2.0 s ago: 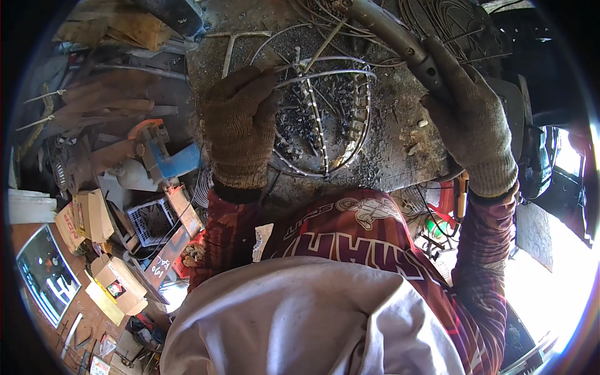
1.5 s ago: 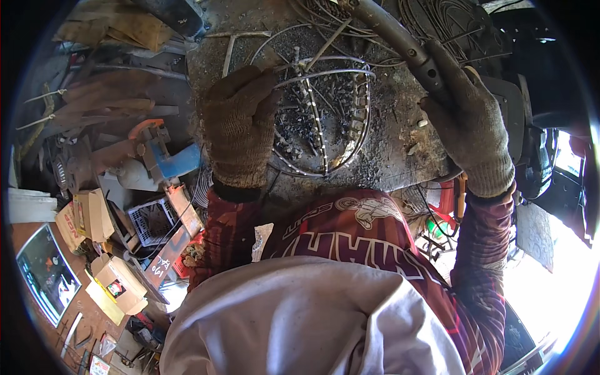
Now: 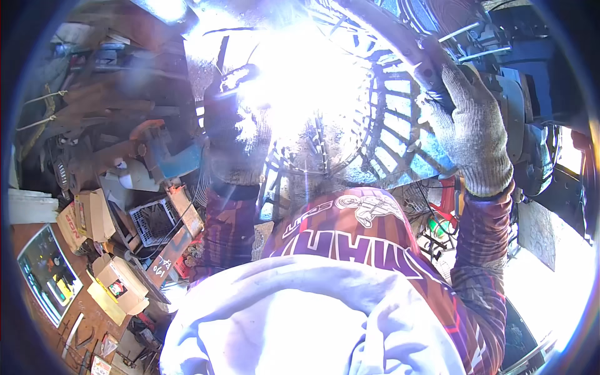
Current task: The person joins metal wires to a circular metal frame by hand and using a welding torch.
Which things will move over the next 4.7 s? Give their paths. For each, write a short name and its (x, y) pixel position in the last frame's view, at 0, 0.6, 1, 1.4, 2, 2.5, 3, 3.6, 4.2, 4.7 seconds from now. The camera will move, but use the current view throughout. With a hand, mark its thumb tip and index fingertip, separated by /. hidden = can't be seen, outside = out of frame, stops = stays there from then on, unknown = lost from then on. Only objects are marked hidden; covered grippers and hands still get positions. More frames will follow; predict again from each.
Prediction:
welding torch (electrode holder): (401, 40) (401, 43) (420, 37) (403, 43) (401, 45) (428, 40) (401, 44) stops
left hand: (255, 92)/(251, 76) (256, 89)/(260, 83) (278, 86)/(273, 71) (281, 86)/(276, 72) (273, 89)/(258, 83) (275, 91)/(269, 80) (278, 88)/(270, 81) (265, 92)/(260, 76) (276, 91)/(267, 81) (272, 92)/(264, 76)
right hand: (429, 99)/(429, 45) (429, 100)/(434, 56) (444, 88)/(450, 40) (428, 96)/(429, 43) (430, 98)/(426, 47) (436, 91)/(442, 53) (428, 99)/(426, 44) (429, 104)/(425, 48) (431, 95)/(425, 51) (422, 102)/(422, 51)

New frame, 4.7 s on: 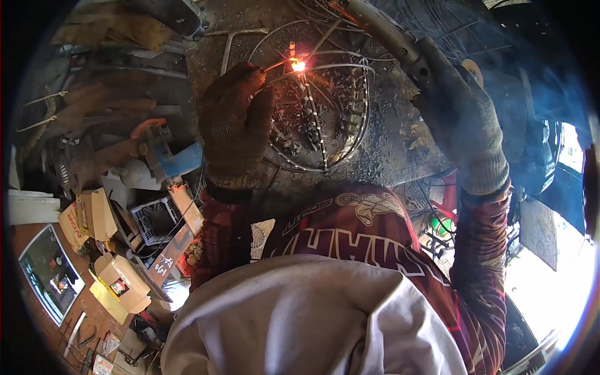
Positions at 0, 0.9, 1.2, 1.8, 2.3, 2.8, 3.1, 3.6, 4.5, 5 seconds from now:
welding torch (electrode holder): (396, 40) (392, 42) (388, 43) (392, 44) (397, 45) (392, 46) (400, 50) (414, 49) (393, 49) (392, 54)
left hand: (268, 90)/(259, 75) (265, 88)/(262, 74) (268, 90)/(264, 76) (267, 88)/(263, 71) (238, 105)/(230, 88) (255, 122)/(244, 102) (240, 134)/(233, 119) (250, 126)/(247, 110) (255, 131)/(250, 110) (263, 141)/(244, 115)
right hand: (421, 98)/(420, 46) (420, 99)/(418, 42) (421, 97)/(417, 45) (421, 101)/(432, 51) (419, 103)/(422, 55) (416, 103)/(420, 52) (422, 104)/(427, 67) (423, 101)/(427, 56) (419, 109)/(424, 57) (417, 109)/(425, 75)

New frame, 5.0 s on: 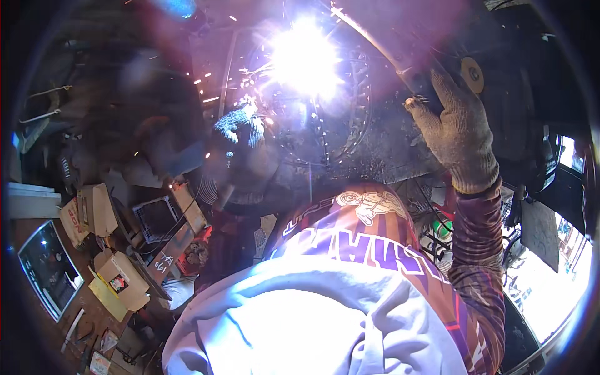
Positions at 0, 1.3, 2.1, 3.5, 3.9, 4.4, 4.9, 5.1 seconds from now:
welding torch (electrode holder): (388, 47) (386, 45) (547, 142) (531, 188) (529, 178) (515, 178) (521, 197) (521, 197)
left hand: (262, 134)/(243, 109) (252, 124)/(246, 108) (220, 126)/(214, 112) (184, 136)/(167, 118) (204, 128)/(186, 111) (214, 132)/(200, 117) (220, 116)/(206, 101) (227, 109)/(214, 96)
right hand: (415, 100)/(421, 66) (411, 93)/(414, 41) (527, 170)/(525, 156) (523, 188)/(529, 179) (514, 179)/(525, 171) (506, 175)/(516, 168) (519, 196)/(526, 186) (440, 99)/(443, 79)

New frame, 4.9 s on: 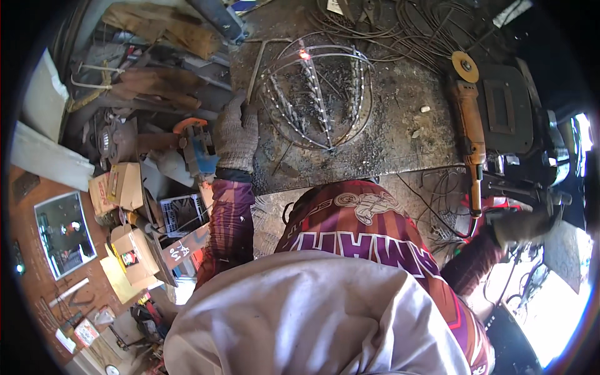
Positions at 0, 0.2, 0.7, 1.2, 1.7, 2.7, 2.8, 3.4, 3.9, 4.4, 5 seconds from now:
left hand: (250, 106)/(240, 94) (256, 102)/(247, 92) (262, 100)/(255, 92) (257, 101)/(253, 94) (254, 110)/(256, 96) (259, 102)/(254, 95) (255, 104)/(252, 96) (245, 113)/(242, 104) (248, 111)/(244, 103) (253, 103)/(249, 97) (257, 101)/(253, 93)
right hand: (534, 195)/(541, 185) (435, 91)/(437, 73) (376, 70)/(378, 62) (378, 72)/(377, 63) (389, 80)/(387, 71) (377, 77)/(378, 69) (376, 78)/(376, 68) (371, 81)/(370, 71) (371, 83)/(369, 71) (405, 60)/(408, 54) (411, 59)/(407, 46)

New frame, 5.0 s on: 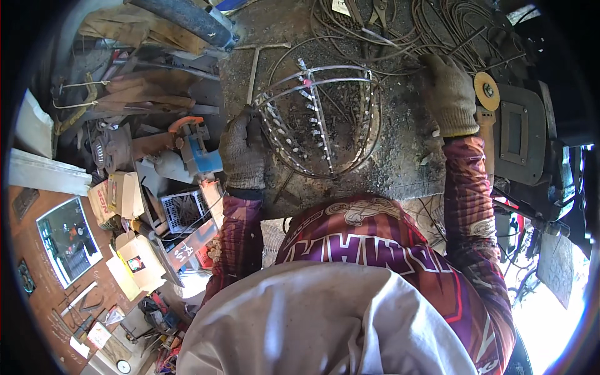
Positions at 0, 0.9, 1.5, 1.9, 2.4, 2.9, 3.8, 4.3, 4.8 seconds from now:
short straight metal rod: hidden (397, 101) (322, 125) (332, 126) (345, 104) (338, 111) (340, 112) (344, 106) (344, 107)
left hand: (253, 119)/(248, 109) (346, 182)/(347, 141) (295, 197)/(298, 157) (312, 206)/(313, 159) (336, 207)/(332, 148) (347, 207)/(335, 150) (350, 208)/(333, 153) (352, 199)/(339, 145) (350, 200)/(338, 145)
right hand: (427, 73)/(423, 56) (388, 110)/(370, 103) (405, 104)/(405, 89) (379, 100)/(379, 83) (379, 103)/(379, 84) (377, 104)/(378, 87) (380, 104)/(381, 89) (379, 100)/(376, 88) (379, 99)/(378, 78)

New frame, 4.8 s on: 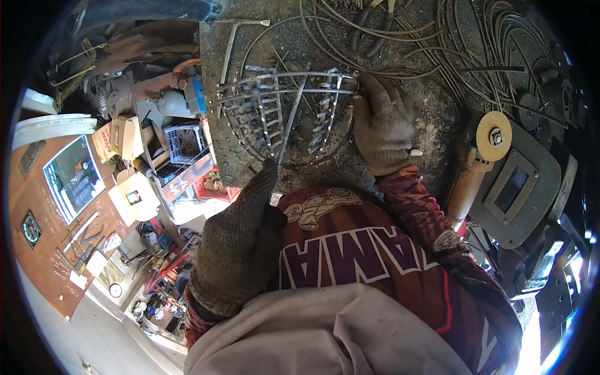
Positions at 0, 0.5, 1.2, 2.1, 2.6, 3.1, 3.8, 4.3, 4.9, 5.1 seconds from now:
welding torch (electrode holder): (510, 273) (510, 273) (510, 273) (510, 273) (510, 273) (514, 250) (518, 291) (504, 303) (447, 135) (432, 125)
short straight metal rod: (291, 123) (289, 127) (290, 123) (281, 136) (282, 117) (270, 90) hidden hidden (280, 123) (278, 133)
left hand: (270, 219)/(270, 167) (265, 224)/(269, 170) (272, 221)/(270, 165) (261, 187)/(272, 150) (238, 169)/(248, 141) (229, 132)/(240, 93) (257, 112)/(260, 99) (267, 108)/(270, 96) (251, 165)/(257, 135) (249, 177)/(257, 142)
right hand: (360, 98)/(364, 75) (357, 89)/(354, 66) (353, 95)/(363, 61) (380, 87)/(388, 58) (426, 249)/(448, 247) (501, 253)/(511, 233) (502, 272)/(511, 267) (473, 307)/(487, 288) (442, 167)/(476, 120) (437, 162)/(461, 113)

